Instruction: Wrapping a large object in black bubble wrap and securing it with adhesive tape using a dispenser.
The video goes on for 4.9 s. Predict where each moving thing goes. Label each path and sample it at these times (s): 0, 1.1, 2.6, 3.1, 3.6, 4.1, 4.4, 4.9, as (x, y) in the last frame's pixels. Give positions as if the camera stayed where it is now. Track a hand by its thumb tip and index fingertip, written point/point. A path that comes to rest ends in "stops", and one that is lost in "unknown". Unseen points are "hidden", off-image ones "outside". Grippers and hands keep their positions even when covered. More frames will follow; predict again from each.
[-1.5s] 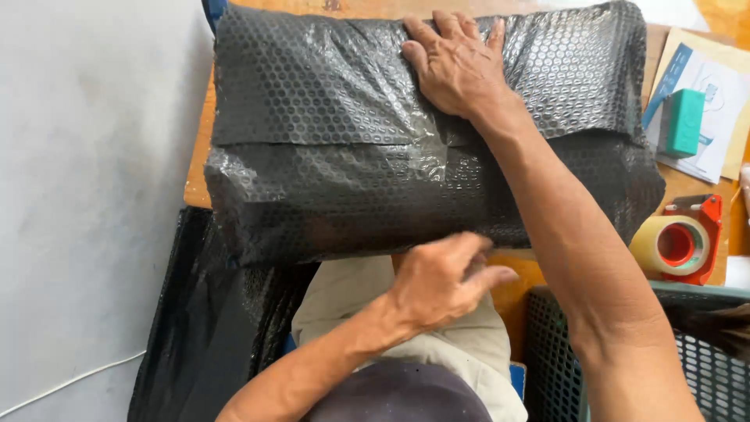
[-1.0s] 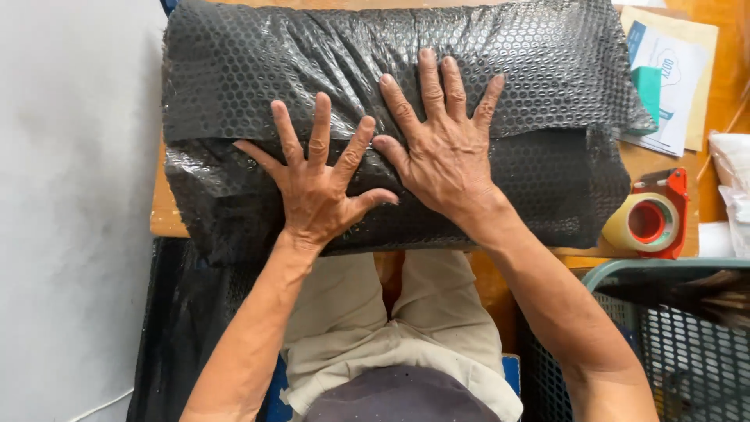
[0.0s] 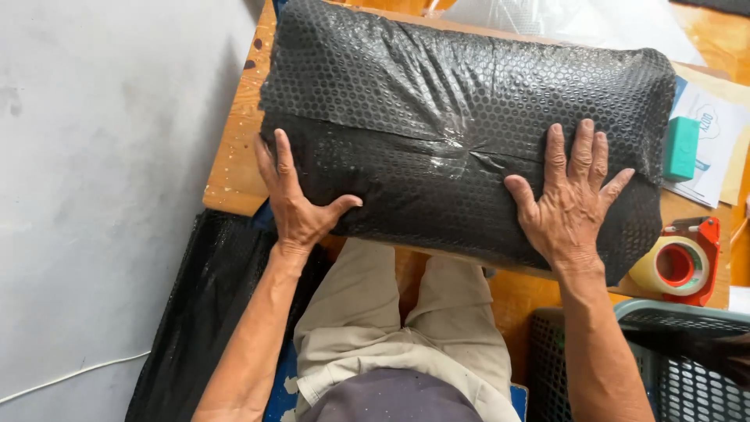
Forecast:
black bubble-wrapped package: (463, 141) (486, 137) (471, 137) (464, 139) (483, 141) (494, 136) (490, 140) (440, 136)
left hand: (360, 200)/(281, 133) outside/(330, 13) (326, 3)/(308, 3) outside/(326, 6) outside/(308, 1) (306, 33)/(299, 61) (312, 91)/(307, 87) (296, 97)/(286, 94)
right hand: (511, 178)/(556, 126) (407, 149)/(425, 91) (393, 142)/(424, 83) (391, 151)/(424, 90) (473, 156)/(519, 100) (474, 154)/(517, 99) (473, 156)/(514, 102) (516, 166)/(585, 123)

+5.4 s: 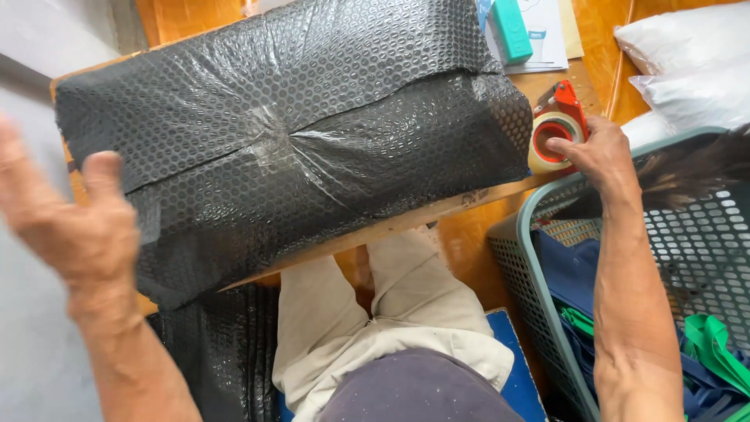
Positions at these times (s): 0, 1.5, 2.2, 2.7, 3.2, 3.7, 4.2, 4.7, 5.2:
black bubble-wrapped package: (293, 135) (233, 149) stops
red tape dispenser with roll: (559, 132) (571, 121) (557, 124) (541, 169) (496, 221) (495, 226) (506, 227) (494, 227) (507, 151)
strip of clear tape: hidden hidden hidden hidden hidden hidden (435, 188) (432, 191) (461, 167)
left hand: (105, 149)/(6, 120) (446, 170)/(430, 99) (441, 138)/(414, 82) (448, 138)/(476, 143) (466, 197)/(461, 178) (460, 201)/(441, 180) (406, 171)/(388, 132) (406, 169)/(394, 125) (600, 176)/(572, 123)
right hand: (552, 144)/(559, 134) (446, 75)/(433, 72) (545, 131)/(586, 104) (564, 184)/(570, 149) (526, 218)/(508, 189) (517, 224)/(496, 195) (533, 233)/(501, 201) (531, 233)/(488, 205) (520, 147)/(566, 116)

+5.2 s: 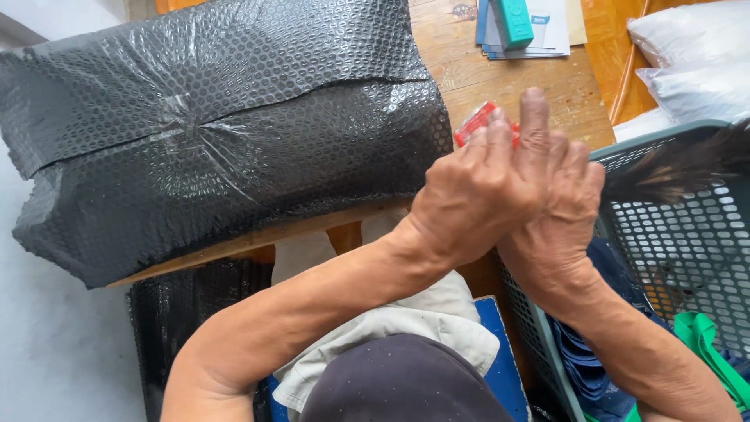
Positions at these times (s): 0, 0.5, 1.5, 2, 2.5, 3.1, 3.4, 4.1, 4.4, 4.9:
red tape dispenser with roll: (480, 127) (553, 103) (553, 64) stops
strip of clear tape: (431, 139) (462, 108) (443, 154) (451, 119) (457, 90) (427, 85) (425, 85) (420, 85) (419, 88) (420, 92)
left hand: (566, 153)/(534, 96) (468, 111)/(442, 60) (408, 159)/(394, 124) (389, 100)/(361, 57) (420, 118)/(409, 70) (416, 119)/(407, 73) (414, 119)/(407, 72) (412, 119)/(406, 73) stops
right hand: (496, 125)/(537, 93) (553, 125)/(543, 86) (472, 133)/(472, 137) (648, 41)/(639, 30) (459, 63)/(460, 60) (433, 68)/(438, 72) (424, 67)/(430, 71) (412, 78)/(423, 72) (410, 78)/(420, 69) (414, 77)/(447, 52)

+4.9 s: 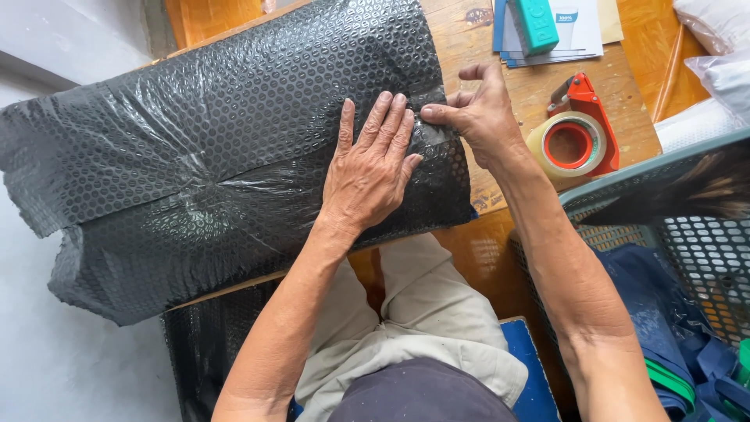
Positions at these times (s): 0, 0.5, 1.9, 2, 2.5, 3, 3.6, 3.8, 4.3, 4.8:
strip of clear tape: (431, 122) (431, 119) (424, 129) (425, 129) (438, 129) (437, 130) (432, 130) (430, 127) (436, 134) (434, 144)
right hand: (423, 109)/(459, 77) (414, 98)/(432, 75) (404, 108)/(424, 87) (407, 108)/(424, 89) (426, 78)/(426, 88) (434, 98)/(429, 110) (425, 128)/(428, 126) (415, 131)/(424, 122) (422, 147)/(427, 120) (439, 140)/(431, 126)

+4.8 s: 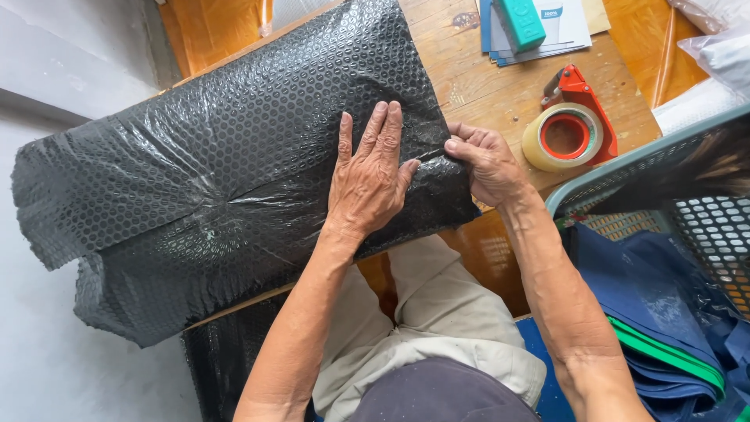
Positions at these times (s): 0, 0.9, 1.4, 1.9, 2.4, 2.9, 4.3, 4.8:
black bubble-wrapped package: (246, 179) (250, 179) (259, 171) (278, 172) (288, 169) (283, 168) (305, 163) (266, 186)
red tape dispenser with roll: (570, 125) (570, 125) (570, 125) (570, 125) (570, 125) (586, 125) (628, 162) (409, 252)
left hand: (419, 159)/(401, 108) (421, 159)/(402, 107) (132, 188)/(37, 208) (128, 224)/(155, 224) (145, 222)/(145, 232) (127, 218)/(126, 220) (164, 226)/(149, 224) (114, 259)/(95, 240)
right hand: (438, 142)/(429, 130) (404, 125)/(417, 121) (413, 118)/(415, 112) (441, 101)/(446, 90) (580, 107)/(595, 86) (557, 137)/(565, 121) (623, 160)/(630, 124) (432, 261)/(428, 239)

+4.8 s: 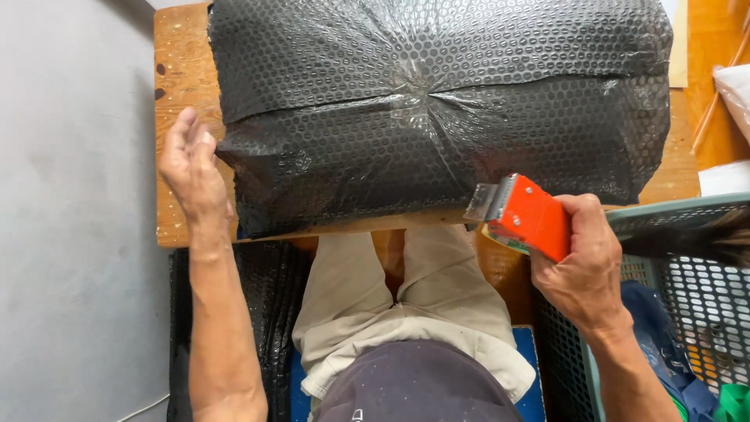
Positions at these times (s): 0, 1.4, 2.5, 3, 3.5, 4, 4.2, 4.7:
red tape dispenser with roll: (525, 218) (465, 288) (433, 263) (544, 267) (693, 136) (659, 172) stops
strip of clear tape: (479, 202) (394, 264) hidden (488, 270) (435, 222) (419, 212) (397, 207) (341, 224)
left hand: (207, 137)/(190, 110) (372, 247)/(355, 219) (436, 253)/(451, 233) (469, 283)/(441, 219) (387, 249)/(374, 195) (346, 253)/(356, 195) (328, 257)/(339, 200) (312, 247)/(257, 207)
right hand: (544, 233)/(554, 209) (494, 300)/(461, 274) (480, 281)/(464, 278) (528, 297)/(563, 240) (676, 145)/(693, 136) (561, 179)/(549, 186) (439, 208)/(407, 208) (360, 219)/(363, 222)

